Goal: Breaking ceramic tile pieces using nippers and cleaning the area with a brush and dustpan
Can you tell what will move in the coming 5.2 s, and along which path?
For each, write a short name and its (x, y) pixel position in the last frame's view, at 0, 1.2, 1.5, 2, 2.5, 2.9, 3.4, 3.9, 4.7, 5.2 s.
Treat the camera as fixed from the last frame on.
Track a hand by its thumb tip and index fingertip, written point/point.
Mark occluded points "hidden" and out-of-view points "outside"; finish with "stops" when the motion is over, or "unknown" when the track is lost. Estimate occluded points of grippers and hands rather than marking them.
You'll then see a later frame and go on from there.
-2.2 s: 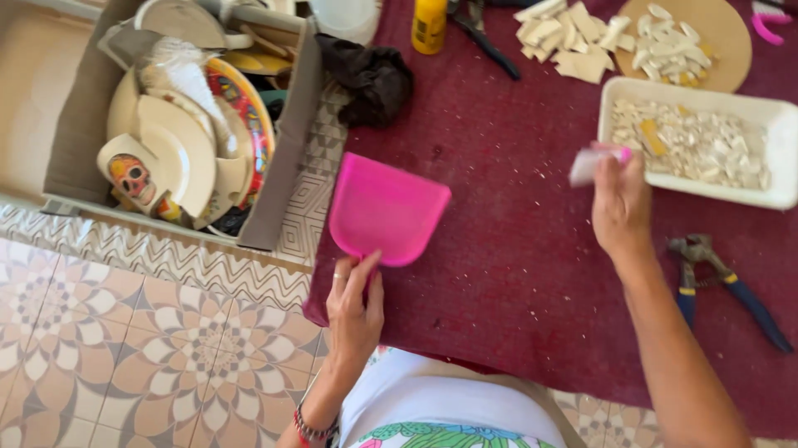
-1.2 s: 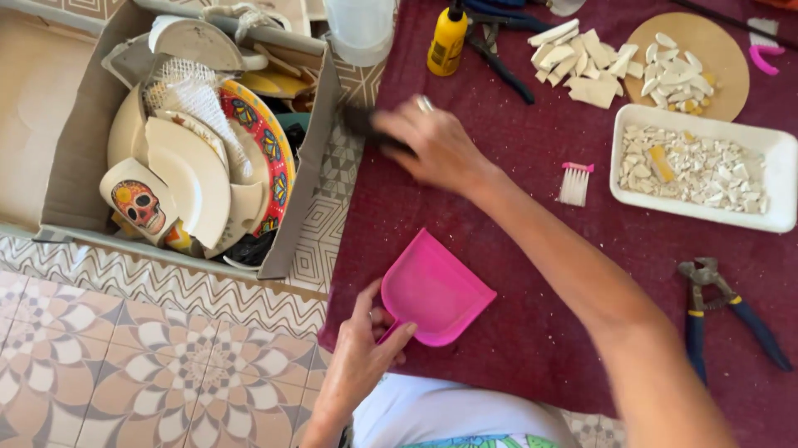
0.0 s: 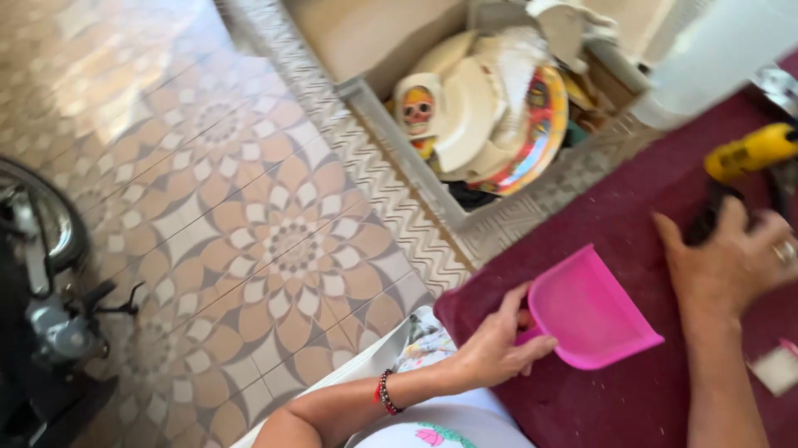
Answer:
pink dustpan: (589, 311) (496, 316) (530, 376) (498, 342) (507, 307) (537, 321) (576, 314) (625, 290) stops
small pink brush with white bristles: (777, 367) (777, 367) (777, 367) (777, 367) (777, 367) (777, 367) (777, 367) (777, 367) (668, 272) (677, 258)
black cloth: (711, 218) (586, 253) (597, 192) (702, 219) (783, 246) (759, 211) (724, 298) outside (698, 340) (724, 403)
left hand: (553, 341)/(538, 285) (472, 357)/(465, 350) (491, 402)/(499, 385) (468, 375)/(460, 370) (476, 322)/(469, 342) (511, 335)/(502, 354) (540, 313)/(535, 258) (668, 339)/(673, 314) (659, 254)/(678, 254) outside
right hand: (654, 220)/(726, 206) (635, 287)/(604, 251) (623, 218)/(605, 192) (690, 246)/(697, 219) (760, 271)/(775, 248) (747, 236)/(763, 213) (739, 321)/(746, 307) outside (725, 388)/(710, 358) outside/(745, 427)

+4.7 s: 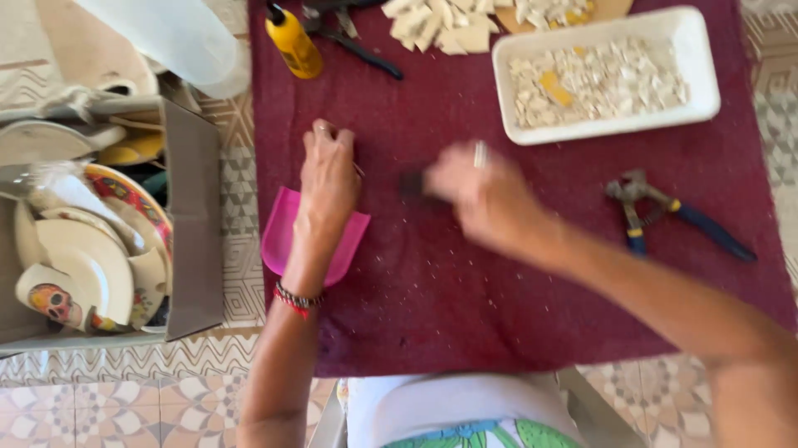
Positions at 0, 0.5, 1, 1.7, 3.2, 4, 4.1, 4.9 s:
small pink brush with white bristles: (355, 168) (331, 165) stops
black cloth: (418, 184) (457, 211) (784, 116) (447, 144) (419, 230) (475, 212) (453, 245) (535, 180)
white tray of ceramic chips: (605, 75) (605, 75) (585, 68) (485, 15) (558, 56) (577, 96) stops
left hand: (340, 164)/(348, 149) (487, 120)/(480, 105) (504, 106)/(499, 81) (391, 37)/(385, 1) (448, 90)/(447, 64) (466, 143)/(466, 120) (448, 175)/(450, 151) (312, 290)/(275, 281)
right hand: (458, 193)/(431, 188) (498, 238)/(471, 216) (764, 130)/(786, 110) (485, 168)/(463, 157) (449, 225)/(425, 220) (511, 240)/(485, 218) (493, 259)/(469, 236) (536, 218)/(534, 189)

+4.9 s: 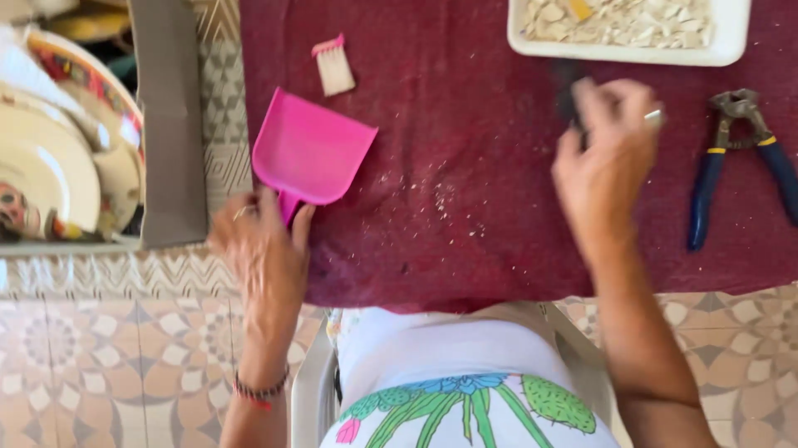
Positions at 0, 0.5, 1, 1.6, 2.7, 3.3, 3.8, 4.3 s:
pink dustpan: (309, 152) (341, 272) (339, 265) (323, 283) (283, 314) (273, 327) (323, 319) (349, 320)
black cloth: (571, 93) (512, 98) (388, 174) (438, 108) (322, 115) (282, 120) (543, 140) (330, 290)
left hand: (312, 206)/(272, 191) (328, 314)/(305, 286) (341, 307)/(307, 274) (323, 321)/(304, 291) (295, 367)/(268, 332) (303, 368)/(268, 341) (324, 353)/(313, 313) (317, 338)/(307, 304)
right hand: (564, 139)/(569, 102) (521, 137)/(514, 108) (431, 210)/(404, 177) (454, 155)/(433, 125) (326, 125)/(315, 116) (333, 151)/(288, 129) (533, 162)/(536, 129) (364, 309)/(332, 275)

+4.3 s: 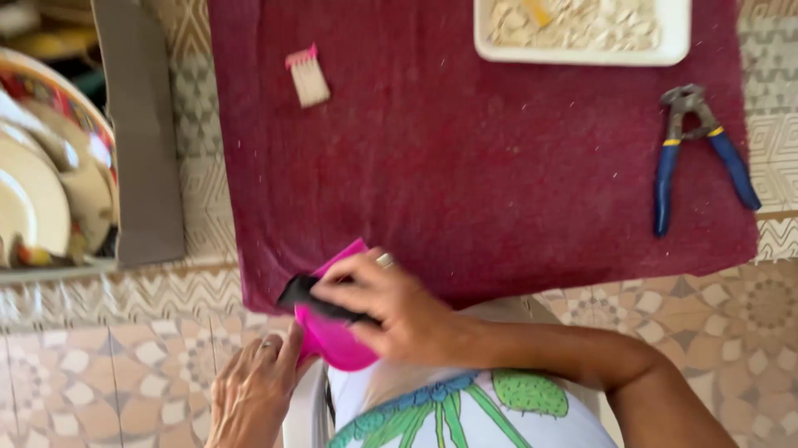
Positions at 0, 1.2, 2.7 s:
pink dustpan: (339, 326) outside hidden
black cloth: (318, 299) (597, 139) hidden
left hand: (306, 352)/(294, 317) outside (257, 271)/(257, 277)
right hand: (353, 315)/(319, 282) (593, 149)/(606, 126) outside

